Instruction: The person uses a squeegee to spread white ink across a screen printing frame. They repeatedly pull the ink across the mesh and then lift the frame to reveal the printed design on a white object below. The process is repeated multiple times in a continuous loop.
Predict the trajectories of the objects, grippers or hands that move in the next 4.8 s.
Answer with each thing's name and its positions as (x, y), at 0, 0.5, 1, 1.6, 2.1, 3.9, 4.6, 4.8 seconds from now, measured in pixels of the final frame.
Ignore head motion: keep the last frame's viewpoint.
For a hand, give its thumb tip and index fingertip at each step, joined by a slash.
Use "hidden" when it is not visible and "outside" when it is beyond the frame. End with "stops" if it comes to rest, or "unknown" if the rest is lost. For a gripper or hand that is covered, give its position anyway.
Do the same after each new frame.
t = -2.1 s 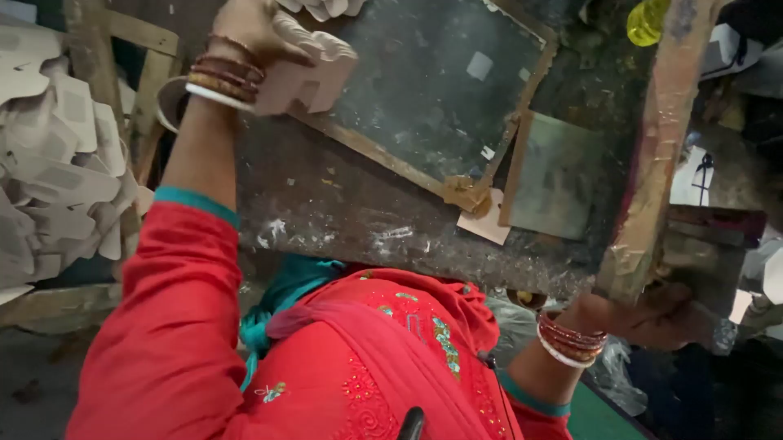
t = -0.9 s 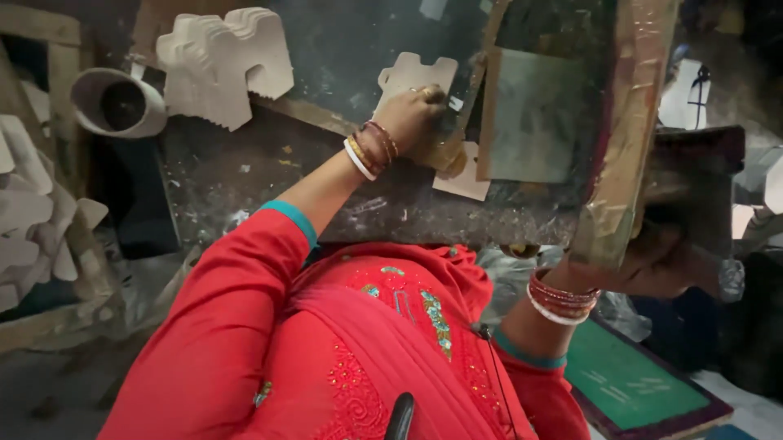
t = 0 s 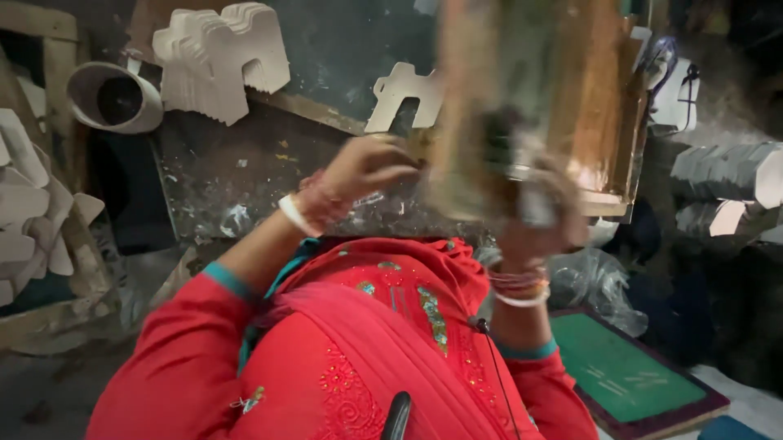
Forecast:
wooden screen printing frame: (538, 86) (487, 89) (485, 82) (482, 82) (480, 76) (608, 50) (611, 98) (612, 114)
white squeegee: (536, 202) (439, 55) (401, 152) (393, 155) (406, 58) (694, 271) (702, 277) (707, 291)
white H-shaped cutout: hidden hidden hidden hidden hidden hidden (372, 77) (412, 76)
left hand: (394, 165)/(407, 160) (360, 197)/(329, 179) (359, 195)/(326, 178) (355, 198)/(324, 182) (355, 194)/(320, 173) outside (391, 117)/(400, 104) (425, 125)/(438, 104)
right hand: (516, 180)/(536, 166) (448, 68)/(445, 54) (423, 156)/(409, 140) (411, 166)/(401, 150) (415, 73)/(412, 58) (604, 215)/(638, 228) (674, 221)/(680, 190) (676, 230)/(693, 198)

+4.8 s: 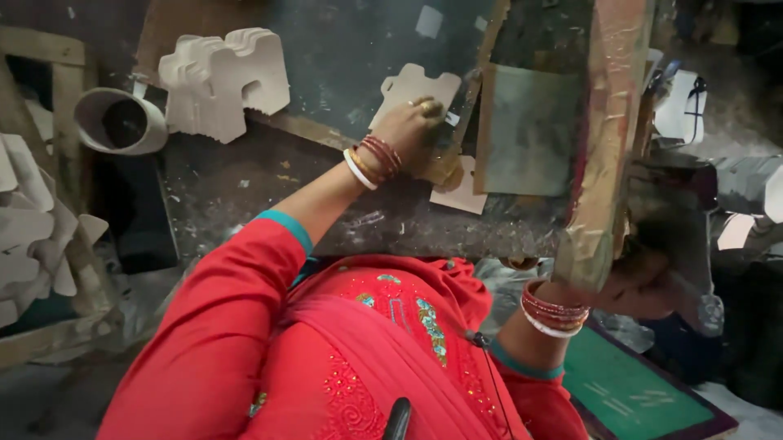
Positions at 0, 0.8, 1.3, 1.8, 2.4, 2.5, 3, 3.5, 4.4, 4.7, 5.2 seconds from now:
wooden screen printing frame: (612, 134) (558, 116) (495, 97) (494, 99) (540, 101) (568, 104) (621, 99) (623, 103) (630, 130) (523, 96) (486, 102)
white squeegee: (711, 312) (611, 219) (415, 61) (410, 167) (574, 227) (631, 243) (710, 288) (716, 280) (733, 294) (551, 224) (400, 79)
white H-shaped cutout: (416, 97) (412, 112) (412, 112) (412, 112) (412, 112) (412, 112) hidden hidden hidden hidden hidden
white H-shaped cutout: hidden hidden hidden hidden hidden hidden hidden (330, 124) (408, 107) (404, 107) hidden
left hand: (429, 143)/(442, 123) (419, 194)/(425, 191) (362, 213)/(328, 190) (359, 217)/(327, 192) (402, 170)/(410, 132) (399, 108)/(402, 89) (307, 42)/(285, 23) (356, 152)/(359, 144) (428, 143)/(437, 138) (406, 187)/(419, 183) (357, 215)/(329, 198)
right hand: (678, 250)/(695, 218) (583, 198)/(595, 179) (427, 82)/(416, 61) (410, 189)/(395, 167) (549, 198)/(572, 188) (593, 203)/(615, 195) (654, 255)/(652, 246) (662, 244)/(683, 230) (663, 251)/(693, 242) (533, 200)/(543, 191) (410, 99)/(399, 78)

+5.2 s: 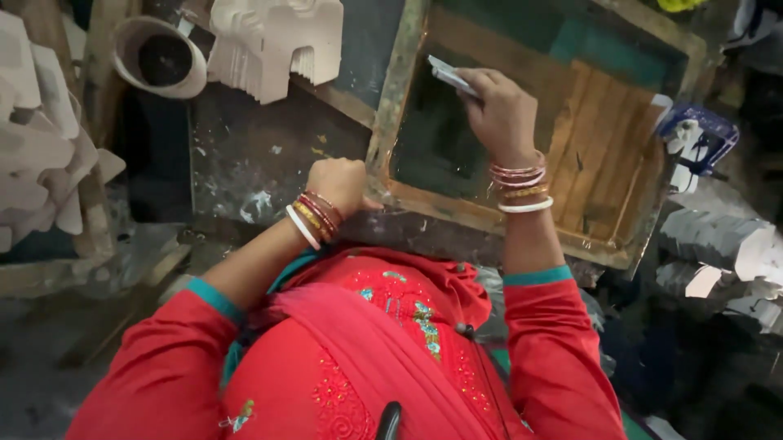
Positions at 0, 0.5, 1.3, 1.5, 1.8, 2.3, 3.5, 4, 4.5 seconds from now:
wooden screen printing frame: (532, 116) (535, 114) (659, 131) (686, 135) (691, 122) (658, 149) (581, 127) (533, 113) (531, 112)
white squeegee: (456, 77) (435, 168) (705, 316) (727, 336) (728, 332) (710, 336) (551, 238) (462, 59) (438, 159)
white H-shaped cutout: hidden hidden hidden hidden hidden (426, 102) (442, 112) hidden hidden
left hand: (377, 207)/(351, 185) (380, 211)/(347, 185) (440, 73)/(437, 62) (442, 56)/(435, 45) (337, 60)/(325, 22) (438, 133)/(449, 122) (423, 206)/(424, 201) (377, 204)/(347, 175) (375, 206)/(347, 176)
right hand: (461, 99)/(456, 76) (432, 196)/(424, 169) (635, 265)/(664, 270) (638, 254)/(679, 283) (657, 255)/(685, 274) (671, 291)/(672, 287) (542, 213)/(564, 211) (465, 78)/(464, 54) (436, 185)/(427, 158)

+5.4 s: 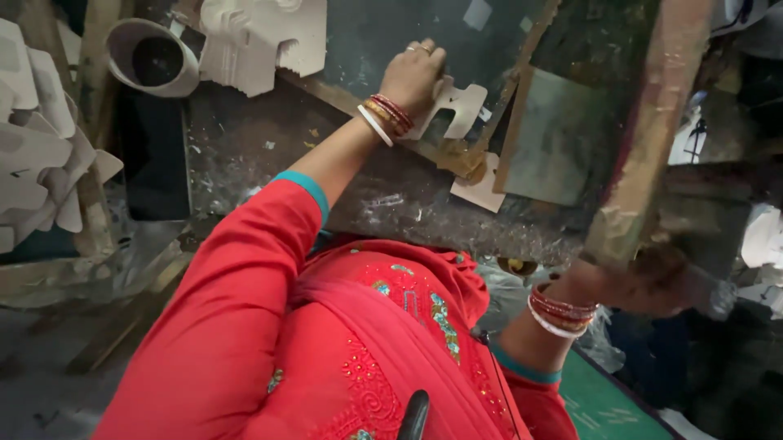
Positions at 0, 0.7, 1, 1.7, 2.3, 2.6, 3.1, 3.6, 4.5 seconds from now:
wooden screen printing frame: (648, 128) (675, 143) (656, 166) (661, 163) (529, 114) (533, 110) (526, 114) (625, 120) (670, 129)
white squeegee: (719, 297) (741, 325) (732, 335) (743, 320) (450, 117) (458, 86) (435, 179) (668, 274) (730, 317)
white H-shaped cutout: hidden (354, 94) (444, 100) (449, 113) hidden hidden hidden (453, 114) hidden
left hand: (446, 76)/(438, 61) (376, 116)/(383, 105) (457, 130)/(469, 124) (458, 147)/(471, 146) (385, 202)/(355, 177) (384, 203)/(356, 176) (385, 205)/(354, 181) (435, 106)/(434, 97) (366, 101)/(367, 101)
right hand: (651, 257)/(657, 262) (658, 255)/(695, 275) (682, 282)/(695, 279) (691, 270)/(713, 256) (464, 137)/(456, 115) (456, 111)/(446, 87) (431, 202)/(426, 177) (634, 237)/(650, 227) (649, 242)/(693, 269)

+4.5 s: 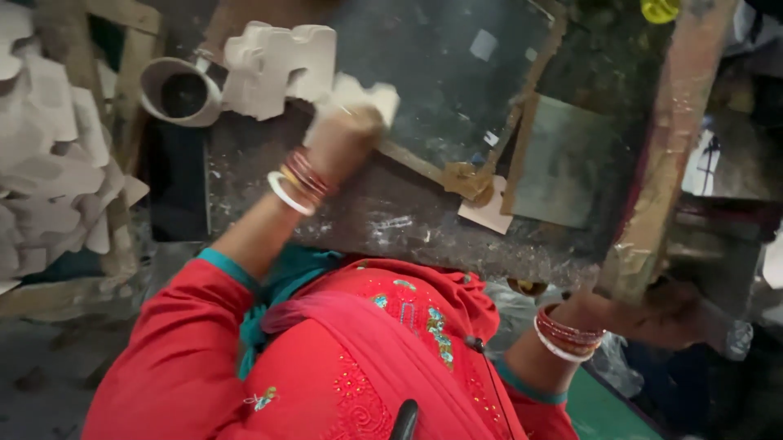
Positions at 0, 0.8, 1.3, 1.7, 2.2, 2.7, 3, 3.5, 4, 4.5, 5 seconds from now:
wooden screen printing frame: (667, 147) (645, 188) (547, 127) (525, 126) (518, 132) (516, 134) (514, 133) (521, 122) (525, 129) (533, 125) (649, 140)
white squeegee: (736, 339) (736, 355) (488, 196) (456, 84) (442, 162) (487, 170) (504, 171) (462, 81) (446, 162) (469, 195) (718, 328)
white H-shaped cutout: (356, 106) (455, 127) hidden hidden hidden hidden hidden hidden hidden hidden (450, 126)
left hand: (367, 122)/(368, 122) (466, 162)/(473, 159) (408, 198)/(404, 193) (391, 212)/(364, 196) (389, 213)/(365, 195) (390, 215)/(362, 197) (390, 212)/(362, 193) (391, 213)/(363, 187) (391, 219)/(361, 195) (412, 219)/(404, 198) (442, 96)/(437, 85)
right hand: (651, 260)/(697, 288) (672, 289)/(697, 286) (500, 206)/(507, 191) (473, 98)/(461, 83) (460, 176)/(439, 163) (497, 186)/(478, 184) (509, 184)/(493, 181) (474, 94)/(469, 75) (443, 181)/(434, 156) (466, 203)/(474, 191) (658, 270)/(693, 278)

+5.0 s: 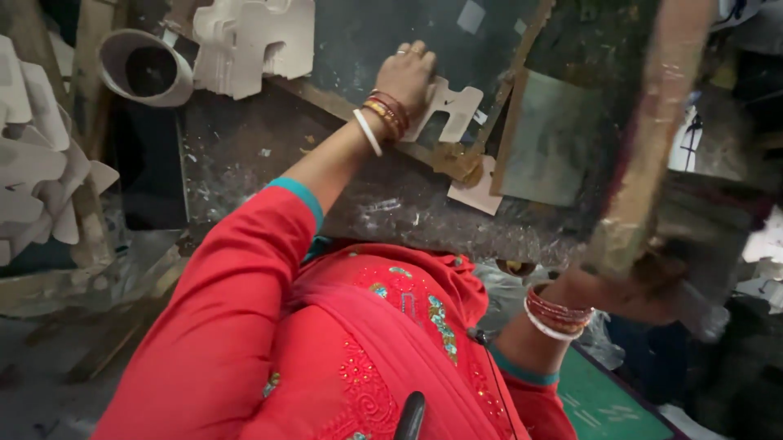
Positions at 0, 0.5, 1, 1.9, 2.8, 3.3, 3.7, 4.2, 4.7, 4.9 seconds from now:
wooden screen printing frame: (651, 128) (671, 113) (661, 155) (582, 112) (520, 107) (530, 114) (527, 114) (569, 115) (645, 139) (633, 126)
white squeegee: (712, 320) (726, 320) (728, 340) (573, 223) (438, 164) (462, 100) (438, 171) (542, 225) (704, 324) (683, 310)
white H-shaped cutout: hidden hidden (441, 87) (458, 110) stops
left hand: (436, 78)/(431, 66) (322, 75)/(317, 42) (446, 124)/(459, 118) (438, 184)/(444, 178) (384, 201)/(354, 177) (389, 206)/(356, 181) (386, 205)/(354, 180) (424, 194)/(433, 169) (439, 75)/(434, 68) (437, 69)/(431, 64)
right hand: (653, 262)/(688, 270) (678, 274)/(690, 270) (644, 255)/(683, 280) (561, 202)/(571, 193) (452, 174)/(442, 154) (461, 121)/(452, 94) (440, 190)/(426, 166) (525, 200)/(550, 198) (645, 255)/(673, 258) (658, 256)/(661, 248)

